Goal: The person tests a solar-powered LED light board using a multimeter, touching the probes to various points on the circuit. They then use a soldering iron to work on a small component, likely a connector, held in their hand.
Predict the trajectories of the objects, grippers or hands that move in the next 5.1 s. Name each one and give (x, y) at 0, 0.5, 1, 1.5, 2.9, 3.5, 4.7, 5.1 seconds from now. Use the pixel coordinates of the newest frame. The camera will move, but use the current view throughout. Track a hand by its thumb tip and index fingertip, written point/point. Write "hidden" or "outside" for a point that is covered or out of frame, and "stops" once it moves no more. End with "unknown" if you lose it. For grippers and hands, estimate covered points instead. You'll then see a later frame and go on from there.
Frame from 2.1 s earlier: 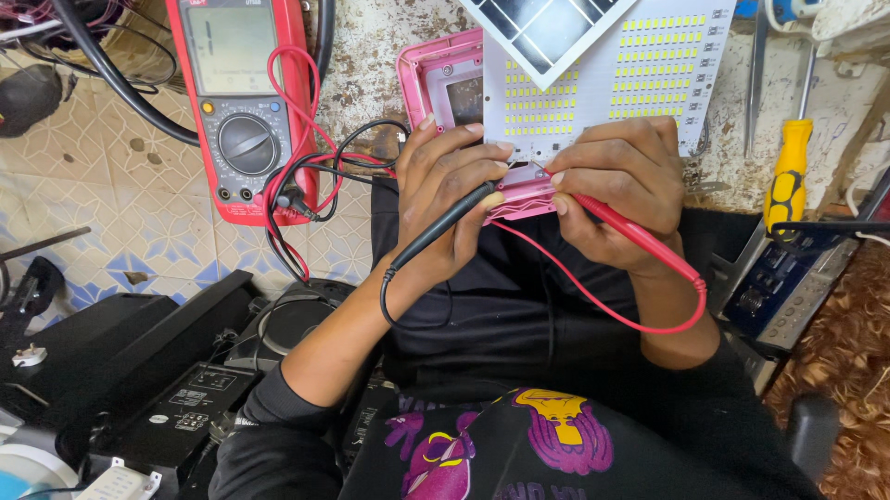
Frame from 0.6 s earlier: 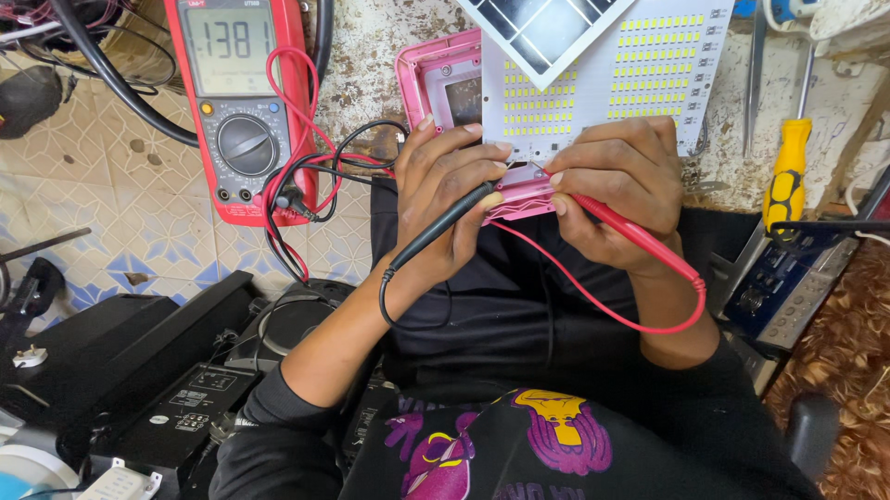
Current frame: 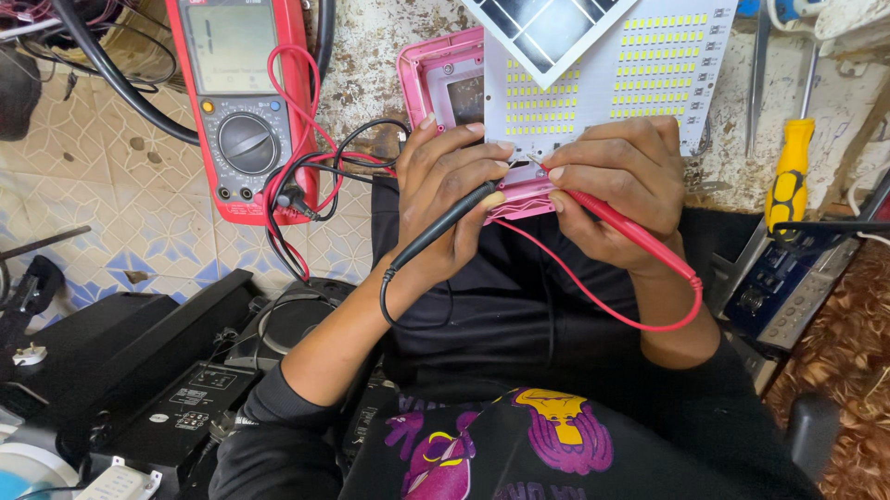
black multimeter probe: (445, 222) (446, 223) (441, 222) (433, 224) (435, 225) (437, 224) (484, 321) (539, 294)
red multimeter probe: (624, 225) (623, 225) (631, 227) (634, 229) (630, 230) (628, 230) (587, 313) (558, 303)
left hand: (500, 201)/(508, 166) (499, 202)/(507, 167) (496, 204)/(505, 168) (490, 205)/(499, 172) (494, 206)/(501, 170) (495, 205)/(502, 170) (540, 275)/(552, 252) (470, 331)/(508, 270)
right hand: (547, 191)/(548, 178) (546, 191)/(546, 178) (548, 195)/(550, 181) (554, 198)/(555, 186) (554, 196)/(552, 184) (552, 195)/(551, 184) (559, 289)/(552, 275) (579, 303)/(560, 298)

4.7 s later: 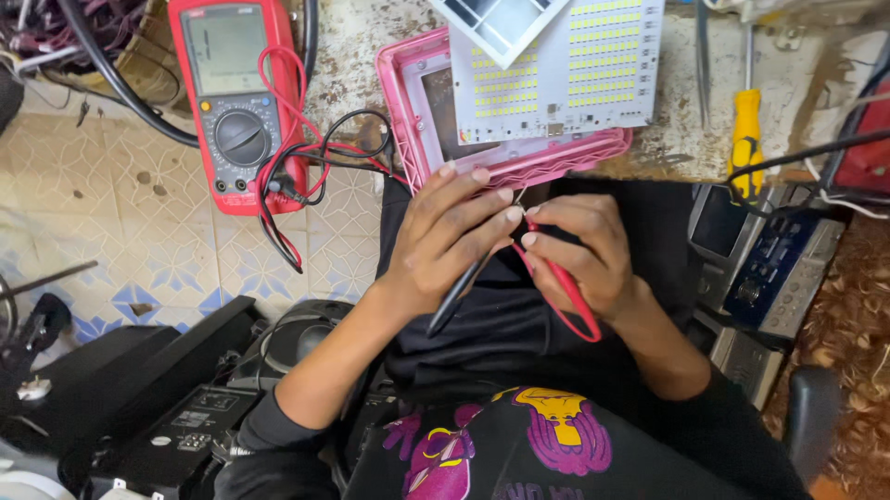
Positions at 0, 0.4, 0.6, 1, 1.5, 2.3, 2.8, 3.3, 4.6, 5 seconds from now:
red digital multimeter: (236, 104) (236, 104) (236, 104) (228, 97) (248, 98) (240, 72) (234, 86) (241, 94) stops
black multimeter probe: (462, 285) (522, 274) (529, 243) hidden hidden hidden hidden hidden hidden hidden
red multimeter probe: (559, 274) (540, 281) (537, 277) (516, 248) (520, 246) hidden hidden hidden hidden hidden
left hand: (511, 239)/(519, 215) (448, 293)/(482, 239) (358, 163)/(240, 120) (295, 164)/(198, 111) (310, 175)/(204, 112) (285, 136)/(196, 103) (269, 157)/(196, 117) (389, 211)/(380, 175) (509, 201)/(517, 176) (511, 220)/(492, 180)
right hand: (531, 254)/(523, 240) (560, 280)/(542, 277) (541, 272)/(533, 263) (530, 272)/(520, 265) (529, 268)/(516, 264) (381, 152)/(374, 126) (368, 167)/(379, 153) (494, 194)/(483, 178) (697, 66)/(683, 54) (694, 74)/(683, 61)

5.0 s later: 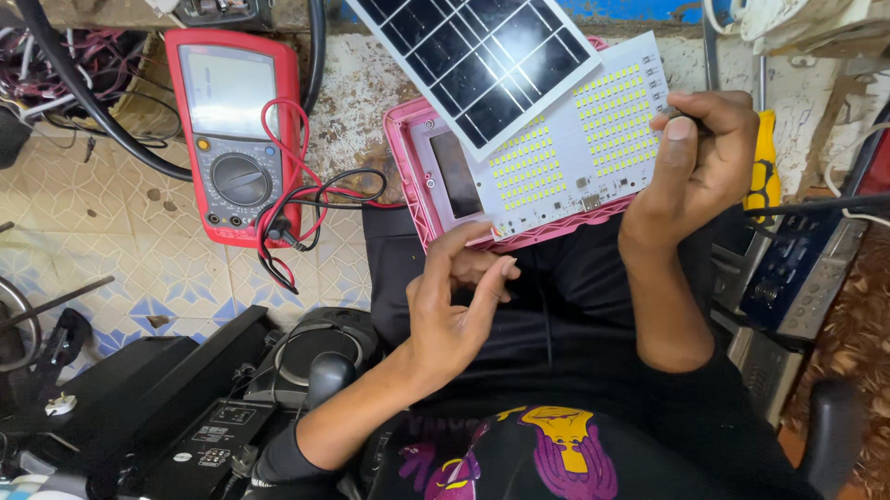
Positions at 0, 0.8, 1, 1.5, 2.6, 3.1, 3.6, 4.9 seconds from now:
black USB cable plug with metal connector: hidden (570, 267) (562, 250) (546, 249) stops
left hand: (506, 265)/(486, 225) (491, 260)/(495, 229) (490, 261)/(497, 233) (480, 268)/(496, 255) (483, 253)/(507, 243) (481, 252)/(507, 241) (491, 269)/(508, 251) (493, 265)/(505, 245)
right hand: (686, 121)/(676, 104) (558, 268)/(585, 262) (546, 256)/(570, 260) (531, 263)/(539, 266) (524, 260)/(538, 272) (530, 264)/(545, 274) (534, 260)/(543, 263) (535, 260)/(542, 264)

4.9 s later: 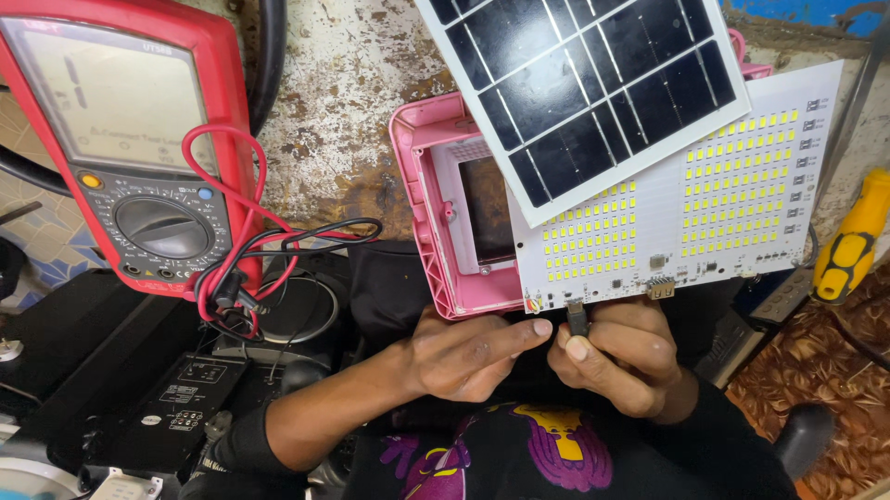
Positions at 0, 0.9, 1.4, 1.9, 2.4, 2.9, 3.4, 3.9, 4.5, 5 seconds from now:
left hand: (515, 328)/(538, 323) (533, 331)/(565, 318) (530, 333)/(562, 321) (530, 328)/(564, 318) (529, 331)/(562, 317) (529, 326)/(562, 316) stops

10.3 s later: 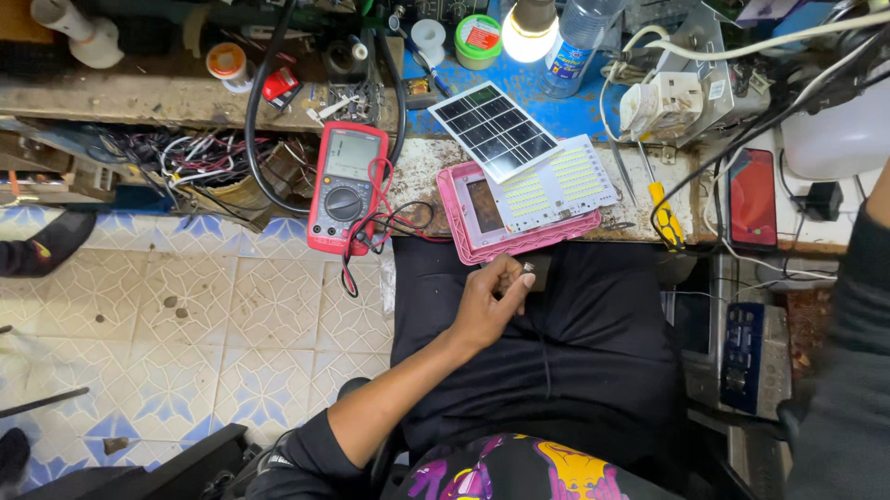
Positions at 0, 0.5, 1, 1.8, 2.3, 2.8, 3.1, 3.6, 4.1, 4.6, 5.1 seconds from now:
soldering iron: hidden hidden (687, 292) (665, 327) (644, 337) (646, 335) (643, 333) (643, 336) (668, 328) (812, 275) (798, 136)
left hand: (532, 278)/(524, 288) (529, 281)/(514, 306) stops

